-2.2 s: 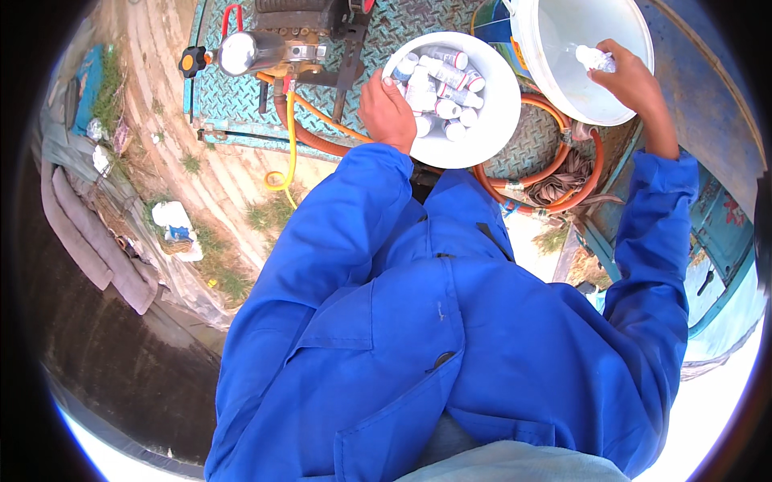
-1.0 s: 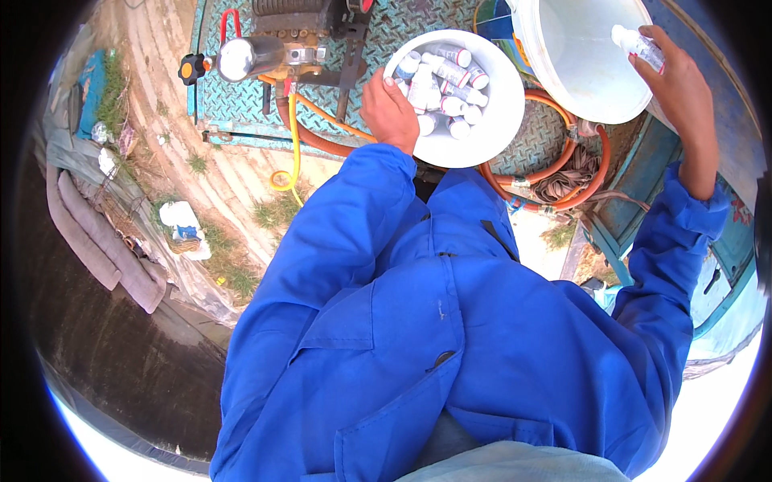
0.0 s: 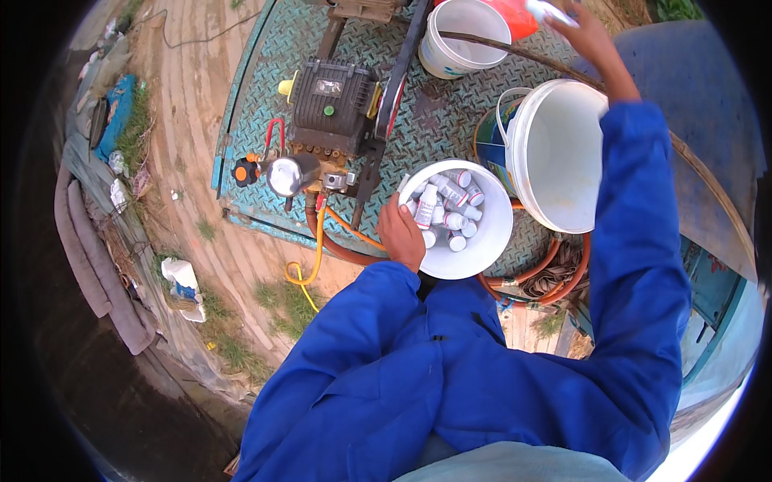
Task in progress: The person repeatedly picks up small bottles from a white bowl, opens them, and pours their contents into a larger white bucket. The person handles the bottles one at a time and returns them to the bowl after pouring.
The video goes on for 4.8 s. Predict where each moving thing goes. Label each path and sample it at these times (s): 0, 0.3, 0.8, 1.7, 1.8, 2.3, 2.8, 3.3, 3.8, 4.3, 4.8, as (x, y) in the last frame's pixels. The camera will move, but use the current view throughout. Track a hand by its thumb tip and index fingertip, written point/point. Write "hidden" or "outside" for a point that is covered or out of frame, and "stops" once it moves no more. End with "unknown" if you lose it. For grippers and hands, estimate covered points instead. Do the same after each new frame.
small white bottle with green and red label: hidden hidden hidden (454, 214) (452, 212) (480, 231) (576, 188) (593, 162) (609, 157) (616, 153) (621, 152)
right hand: (551, 14)/(561, 1) (500, 59)/(499, 46) (446, 233)/(445, 207) (444, 224)/(454, 205) (444, 220)/(454, 204) (483, 243)/(490, 221) (556, 176)/(564, 171) (595, 173)/(595, 159) (614, 166)/(616, 151) (617, 157)/(622, 142) (622, 157)/(626, 141)

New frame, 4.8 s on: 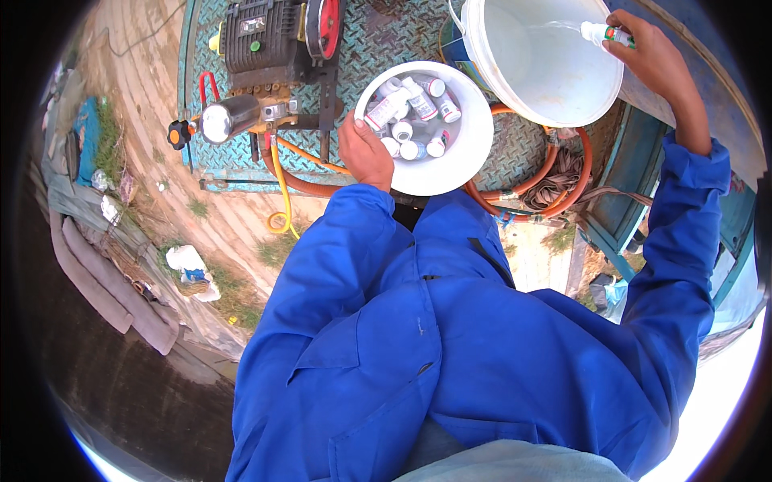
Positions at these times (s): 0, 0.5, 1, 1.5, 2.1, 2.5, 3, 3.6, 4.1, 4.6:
small white bottle with green and red label: (608, 35) (569, 32) (560, 62) hidden hidden hidden hidden hidden hidden hidden
right hand: (610, 40)/(612, 24) (573, 42)/(579, 20) (568, 68)/(564, 54) outside (423, 115)/(420, 87) (437, 136)/(428, 127) (415, 111)/(433, 96) (412, 123)/(415, 100) (410, 112)/(420, 89) (426, 141)/(423, 110)

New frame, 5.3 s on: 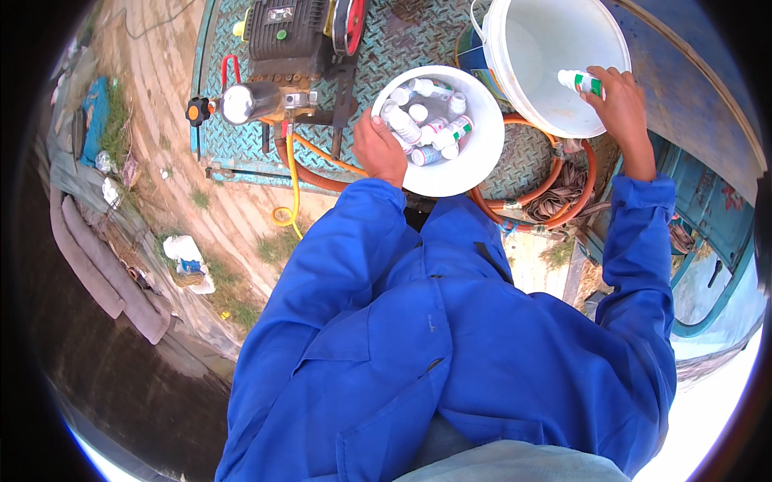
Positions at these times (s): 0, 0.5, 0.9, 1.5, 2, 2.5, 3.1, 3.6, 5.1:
small white bottle with green label: (581, 83) (601, 74) (620, 71) (633, 63) (640, 58) (640, 51) (564, 67) outside hidden
right hand: (589, 94)/(590, 69) (608, 84)/(613, 59) (625, 81)/(630, 54) (637, 73)/(640, 41) (643, 73)/(655, 47) (644, 68)/(657, 41) (578, 88)/(574, 63) outside (445, 145)/(445, 133)

